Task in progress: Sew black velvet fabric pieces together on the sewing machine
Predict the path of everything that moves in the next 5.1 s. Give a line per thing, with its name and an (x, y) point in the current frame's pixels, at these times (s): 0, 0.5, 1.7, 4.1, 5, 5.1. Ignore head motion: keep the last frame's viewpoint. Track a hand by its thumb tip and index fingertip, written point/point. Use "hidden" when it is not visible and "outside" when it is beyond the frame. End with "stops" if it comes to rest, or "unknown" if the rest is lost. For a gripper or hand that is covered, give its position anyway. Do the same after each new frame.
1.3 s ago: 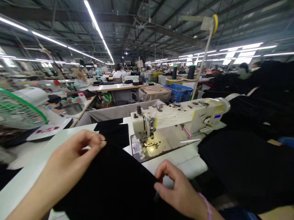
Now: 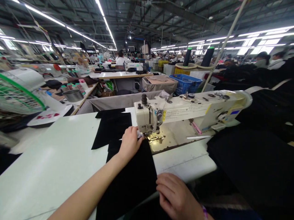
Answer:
black velvet fabric piece: (132, 176) (126, 155) (120, 132) (110, 134) stops
black velvet fabric piece: hidden hidden (241, 152) (146, 196) (143, 185) (146, 184)
left hand: (141, 138)/(141, 134) (143, 177)/(154, 172) (138, 137)/(139, 130) (112, 195)/(111, 196) (112, 162)/(116, 159) (113, 163)/(117, 160)
right hand: (165, 192)/(154, 194) (159, 174)/(149, 172) (226, 150)/(228, 150) (181, 191)/(185, 202) (158, 152)/(155, 149) (159, 152)/(158, 148)

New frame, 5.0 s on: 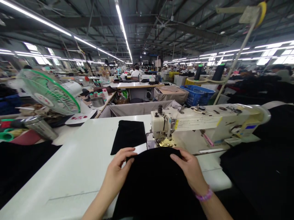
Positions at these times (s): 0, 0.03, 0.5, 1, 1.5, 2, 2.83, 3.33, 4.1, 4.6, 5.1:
black velvet fabric piece: (156, 185) (159, 184) (165, 177) (169, 173) (173, 177) (180, 180) (164, 166) (162, 165) (159, 162) (155, 162) (133, 180)
left hand: (133, 158)/(136, 156) (134, 158)/(137, 157) (139, 159)/(140, 159) (138, 155)/(141, 156) (145, 155)/(144, 161) (149, 155)/(148, 164) (140, 150)/(139, 151) (140, 147)/(137, 152) (135, 145)/(127, 151) unknown
right hand: (171, 155)/(168, 153) (173, 155)/(171, 152) (188, 156)/(184, 153) (193, 161)/(188, 158) (194, 167)/(191, 169) unknown

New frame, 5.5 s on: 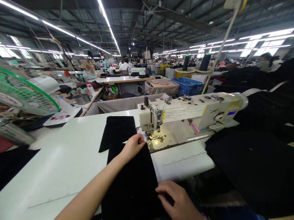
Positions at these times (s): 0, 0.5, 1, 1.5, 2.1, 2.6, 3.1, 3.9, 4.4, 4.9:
black velvet fabric piece: (131, 183) (133, 173) (131, 159) (130, 144) (129, 128) (126, 129) (117, 131) hidden hidden (117, 132)
black velvet fabric piece: hidden hidden hidden hidden hidden (241, 154) (257, 163) (163, 155) hidden (143, 181)
left hand: (142, 144)/(143, 144) (148, 134)/(146, 133) (151, 167)/(155, 164) (148, 161)/(154, 157) (145, 142)/(149, 140) (140, 135)/(140, 128) (136, 138)/(138, 133) (139, 131)/(130, 131) unknown
right hand: (164, 195)/(157, 195) (165, 181)/(157, 184) (166, 185)/(155, 183) (157, 157)/(151, 158) (154, 144)/(150, 141) (226, 154)/(228, 155) (242, 146)/(241, 148) (181, 150)/(173, 140) unknown

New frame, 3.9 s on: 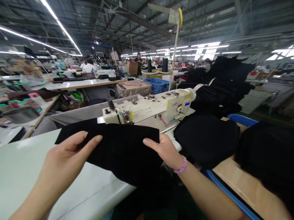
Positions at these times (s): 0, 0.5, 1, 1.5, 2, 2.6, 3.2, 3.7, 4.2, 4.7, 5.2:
black velvet fabric piece: (126, 153) hidden (113, 185) (109, 174) (107, 183) (102, 183) (101, 179) (104, 171) (79, 179) (104, 187) (105, 176)
right hand: (143, 144)/(139, 137) (167, 161)/(146, 158) (141, 174)/(140, 179) (129, 151)/(128, 151) (139, 152)/(141, 147) (142, 145)/(144, 142) (139, 145)/(143, 142) (137, 142)/(140, 142) (133, 174)/(130, 171) (141, 184)/(136, 189) (140, 179)/(132, 184)

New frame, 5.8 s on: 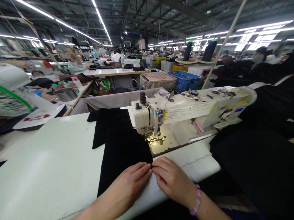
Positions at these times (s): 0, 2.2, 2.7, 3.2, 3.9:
black velvet fabric piece: (124, 156) hidden hidden (109, 135) (109, 135)
black velvet fabric piece: hidden (158, 208) hidden (146, 209) (145, 191)
left hand: (143, 180)/(158, 173) (117, 146)/(112, 147) unknown
right hand: (158, 173)/(150, 175) (217, 204)/(179, 160) unknown

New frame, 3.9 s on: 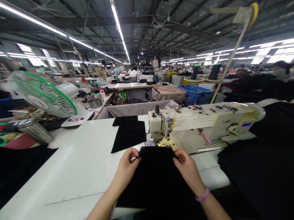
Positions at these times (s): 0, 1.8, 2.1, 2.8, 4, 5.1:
black velvet fabric piece: (156, 182) (156, 178) (135, 178) (143, 182) (140, 147) (127, 132)
right hand: (173, 157)/(173, 156) (183, 154)/(185, 155) (173, 185)/(175, 180) (174, 193)/(168, 196) (164, 163)/(159, 163) (238, 162)/(240, 167)

